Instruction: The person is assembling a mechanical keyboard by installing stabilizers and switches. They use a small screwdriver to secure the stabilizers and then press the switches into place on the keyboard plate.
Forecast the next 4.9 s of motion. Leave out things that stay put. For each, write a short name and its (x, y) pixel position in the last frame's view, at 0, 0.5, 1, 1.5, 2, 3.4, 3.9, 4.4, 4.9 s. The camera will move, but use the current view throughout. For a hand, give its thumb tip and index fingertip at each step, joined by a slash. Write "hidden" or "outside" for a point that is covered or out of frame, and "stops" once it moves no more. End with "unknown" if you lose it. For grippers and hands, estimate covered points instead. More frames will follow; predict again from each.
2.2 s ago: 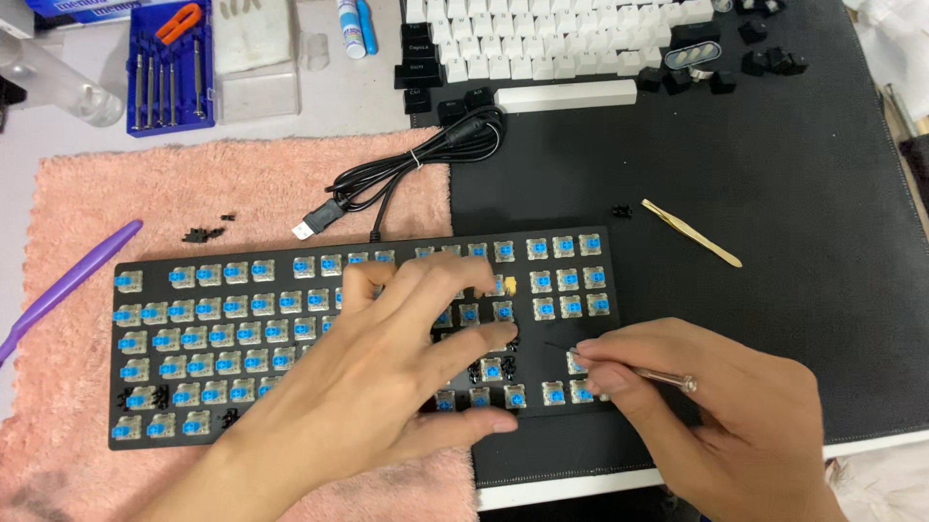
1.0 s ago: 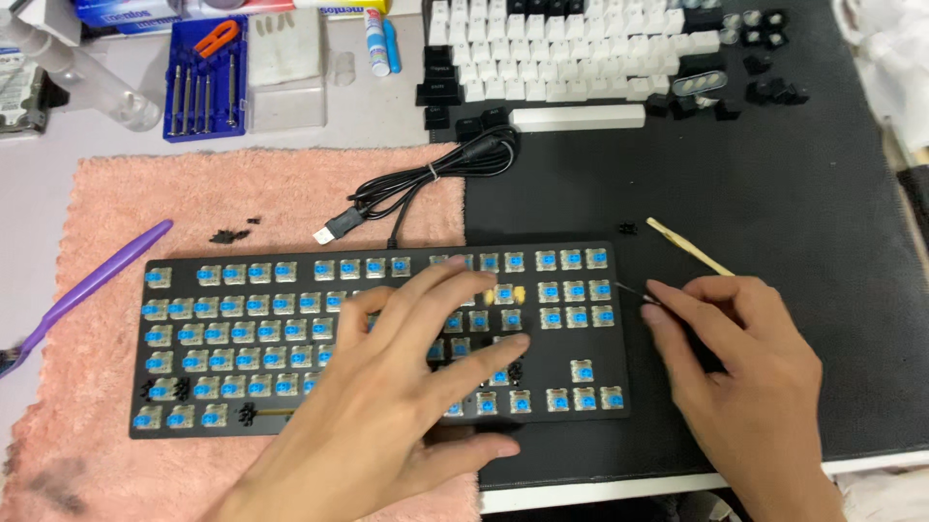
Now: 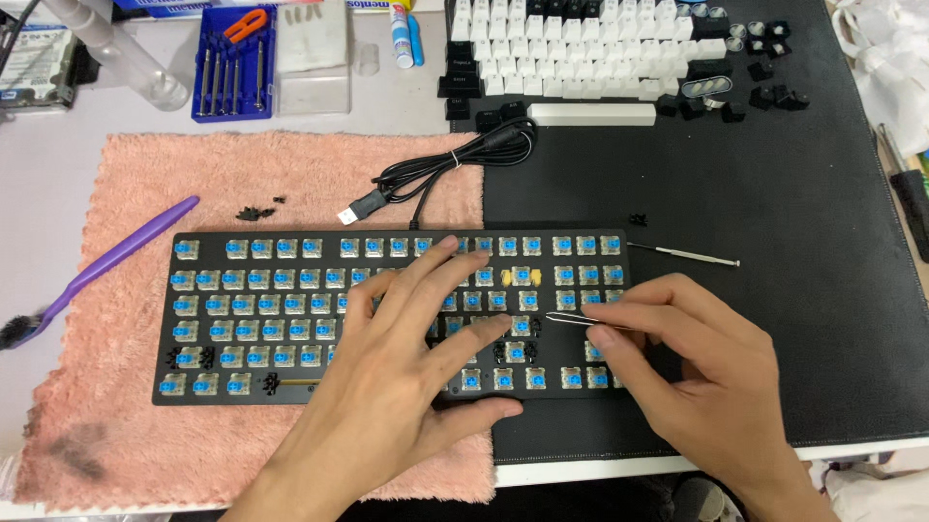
gold tweezers: (595, 322) (591, 329) (587, 328) (587, 330) (596, 330) (561, 338) (582, 314) (737, 256) (730, 250)
left hand: (521, 408)/(509, 323) (521, 404)/(506, 317) (522, 405)/(499, 308) (522, 406)/(499, 309) (522, 403)/(495, 316) (516, 406)/(487, 324) (515, 409)/(498, 320) (525, 398)/(510, 313) (534, 402)/(525, 311)
right hand: (597, 330)/(591, 308) (586, 331)/(580, 322) (589, 334)/(582, 322) (587, 338)/(580, 324) (603, 334)/(593, 319) (545, 338)/(538, 323) (594, 316)/(586, 301) (736, 265)/(748, 252) (708, 267)/(708, 261)

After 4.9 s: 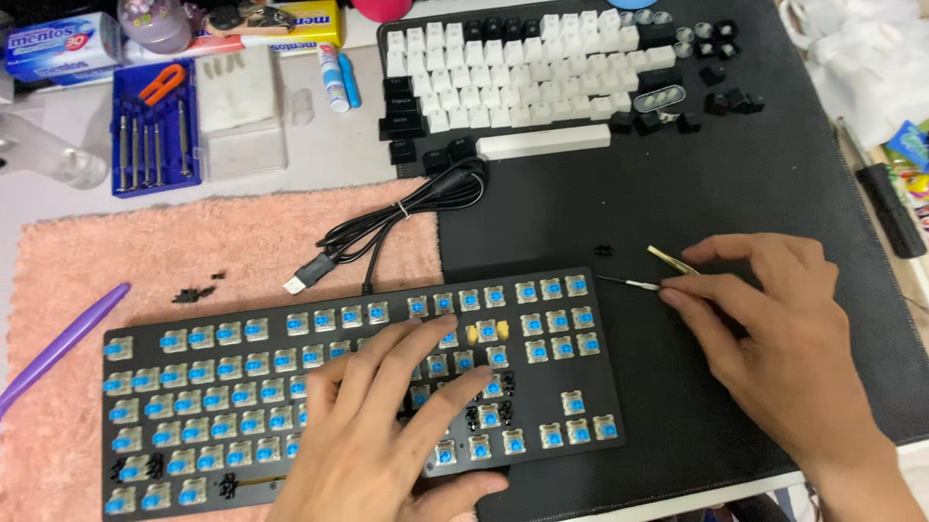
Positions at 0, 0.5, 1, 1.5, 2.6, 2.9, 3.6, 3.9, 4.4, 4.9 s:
small silver screwdriver: (653, 289) (641, 369) (573, 400) (572, 414) (570, 402) (569, 399) (543, 405) (494, 439) (526, 403) (565, 401)
left hand: (504, 475)/(486, 371) (491, 476)/(469, 380) (486, 481)/(462, 383) (488, 483)/(463, 385) (485, 481)/(458, 395) (485, 482)/(460, 390) stops
right hand: (675, 291)/(674, 285) (666, 375)/(657, 376) (576, 402)/(550, 405) (557, 419)/(543, 405) (567, 431)/(535, 450) (564, 400)/(536, 395) (540, 418)/(521, 391) (531, 441)/(487, 436) (559, 404)/(545, 394) (554, 405)/(545, 389)

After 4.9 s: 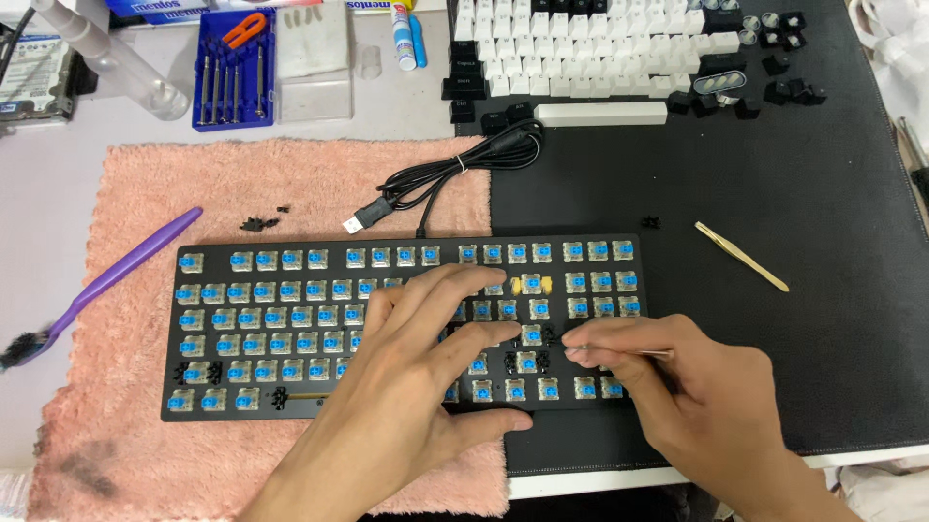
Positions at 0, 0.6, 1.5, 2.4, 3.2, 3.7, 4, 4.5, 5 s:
small silver screwdriver: (615, 348) (630, 348) (654, 348) (705, 336) (714, 318) (696, 330) (739, 295) (612, 257) (569, 251)
left hand: (529, 425)/(515, 333) (526, 427)/(514, 330) (527, 424)/(513, 327) (559, 420)/(556, 331) (593, 412)/(553, 329) (609, 402)/(607, 366) (613, 379)/(607, 355) (612, 375)/(610, 352) (620, 392)/(613, 370)
right hand: (601, 355)/(593, 339) (563, 365)/(551, 362) (627, 351)/(615, 341) (682, 335)/(675, 318) (705, 321)/(713, 317) (693, 341)/(697, 310) (745, 301)/(742, 286) (623, 269)/(610, 243) (561, 263)/(568, 229)

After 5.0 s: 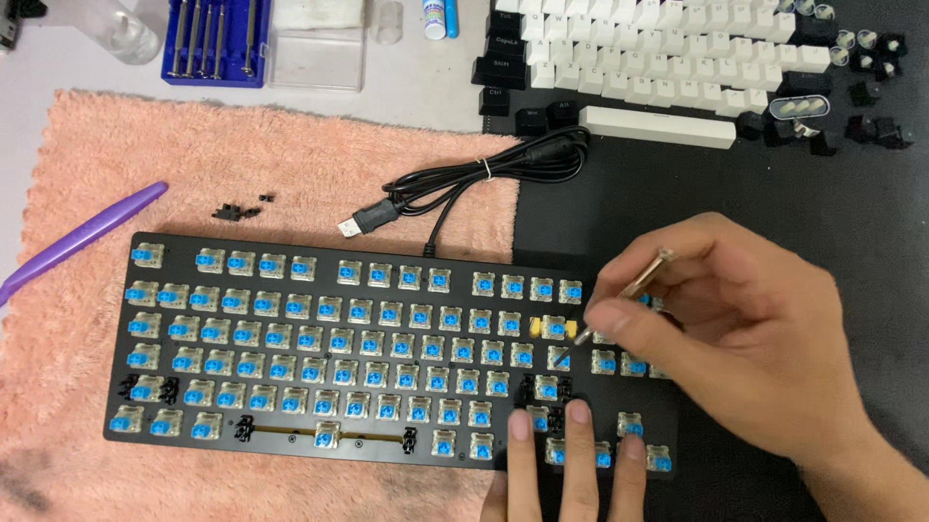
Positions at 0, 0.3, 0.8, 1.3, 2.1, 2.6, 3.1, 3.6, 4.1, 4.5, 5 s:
small silver screwdriver: (613, 307) (581, 324) (560, 314) (559, 313) (566, 323) (564, 321) (568, 321) (568, 321) (567, 323) (566, 321) (722, 321)
left hand: (635, 457)/(634, 437) (633, 448)/(634, 431) (611, 448)/(616, 422) (600, 441)/(607, 420) (591, 452)/(600, 421) (594, 454)/(601, 421) (596, 453)/(600, 422) (596, 458)/(602, 424) (595, 450)/(600, 425) (592, 452)/(599, 422) outside/(575, 437)
right hand: (600, 319)/(616, 281) (565, 339)/(586, 302) (539, 327)/(565, 309) (539, 320)/(555, 308) (551, 333)/(565, 313) (547, 330)/(561, 310) (546, 328)/(563, 316) (547, 321)/(564, 316) (551, 323)/(568, 314) (548, 325)/(564, 316) (680, 328)/(749, 331)

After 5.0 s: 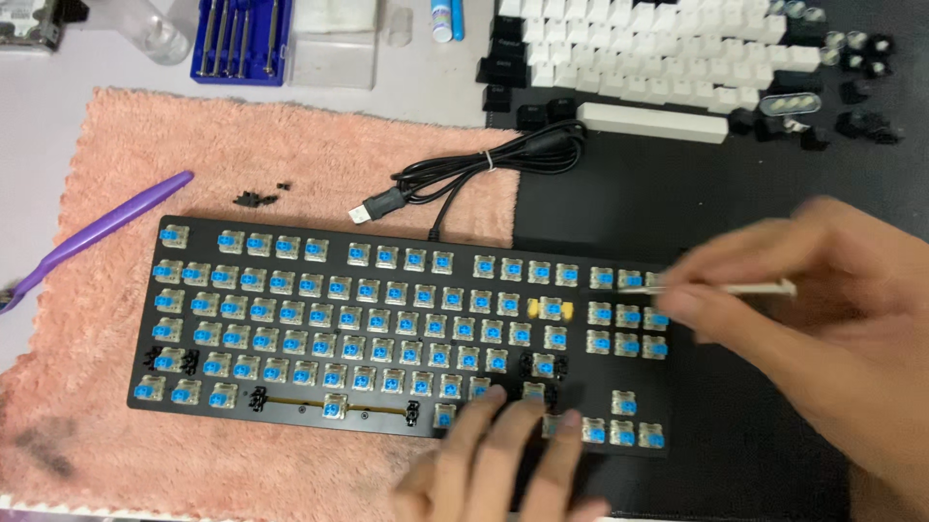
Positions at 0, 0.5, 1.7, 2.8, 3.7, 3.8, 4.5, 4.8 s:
small silver screwdriver: (704, 290) (740, 353) stops
left hand: (610, 508)/(568, 408) (552, 464)/(534, 348) (547, 468)/(523, 363) (538, 433)/(530, 359) (501, 387)/(512, 407) (502, 388)/(511, 398) (432, 351)/(502, 340) (476, 337)/(493, 350)
right hand: (666, 298)/(728, 298) (738, 352)/(748, 350) (570, 384)/(568, 384) (565, 384)/(579, 397) (583, 370)/(603, 408) (577, 374)/(595, 398) (603, 371)/(604, 413) (583, 386)/(594, 406)

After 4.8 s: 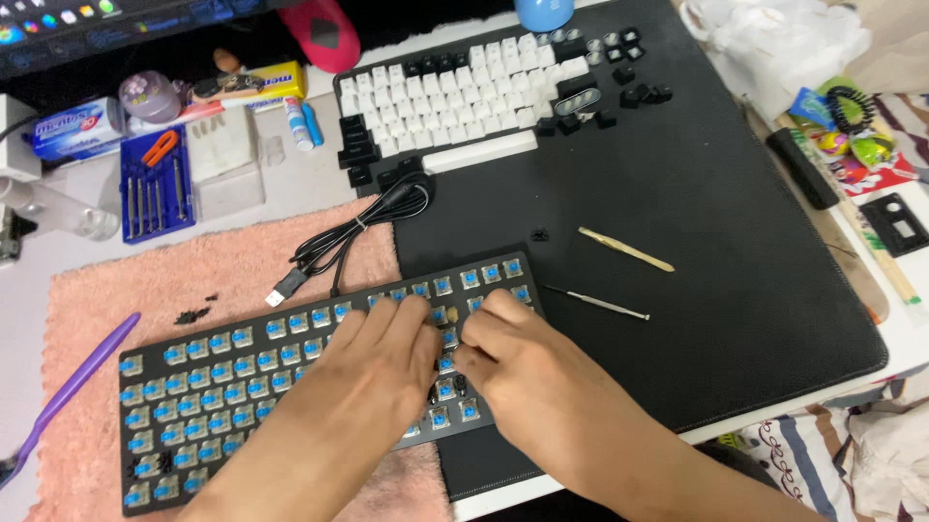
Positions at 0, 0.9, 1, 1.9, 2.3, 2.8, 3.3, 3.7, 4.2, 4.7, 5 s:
small black keyboard stabilizer: hidden hidden hidden hidden hidden hidden (435, 371) (404, 422) (363, 490) (360, 507) (337, 510)
left hand: (385, 362)/(407, 367) (404, 367)/(412, 361) (406, 370)/(417, 363) (423, 388)/(416, 379) (404, 377)/(409, 368) (425, 365)/(418, 368) (408, 401)/(420, 361) (409, 442)/(403, 406) (366, 497)/(357, 471) (347, 511)/(358, 491) (342, 521)/(341, 492)
right hand: (476, 368)/(489, 381) (460, 358)/(477, 378) (460, 366)/(475, 380) (455, 372)/(463, 376) (454, 370)/(462, 374) (456, 371)/(470, 380) (461, 373)/(464, 367) (429, 441)/(417, 398) (390, 502)/(382, 469) (396, 501)/(380, 498) (366, 516)/(364, 501)

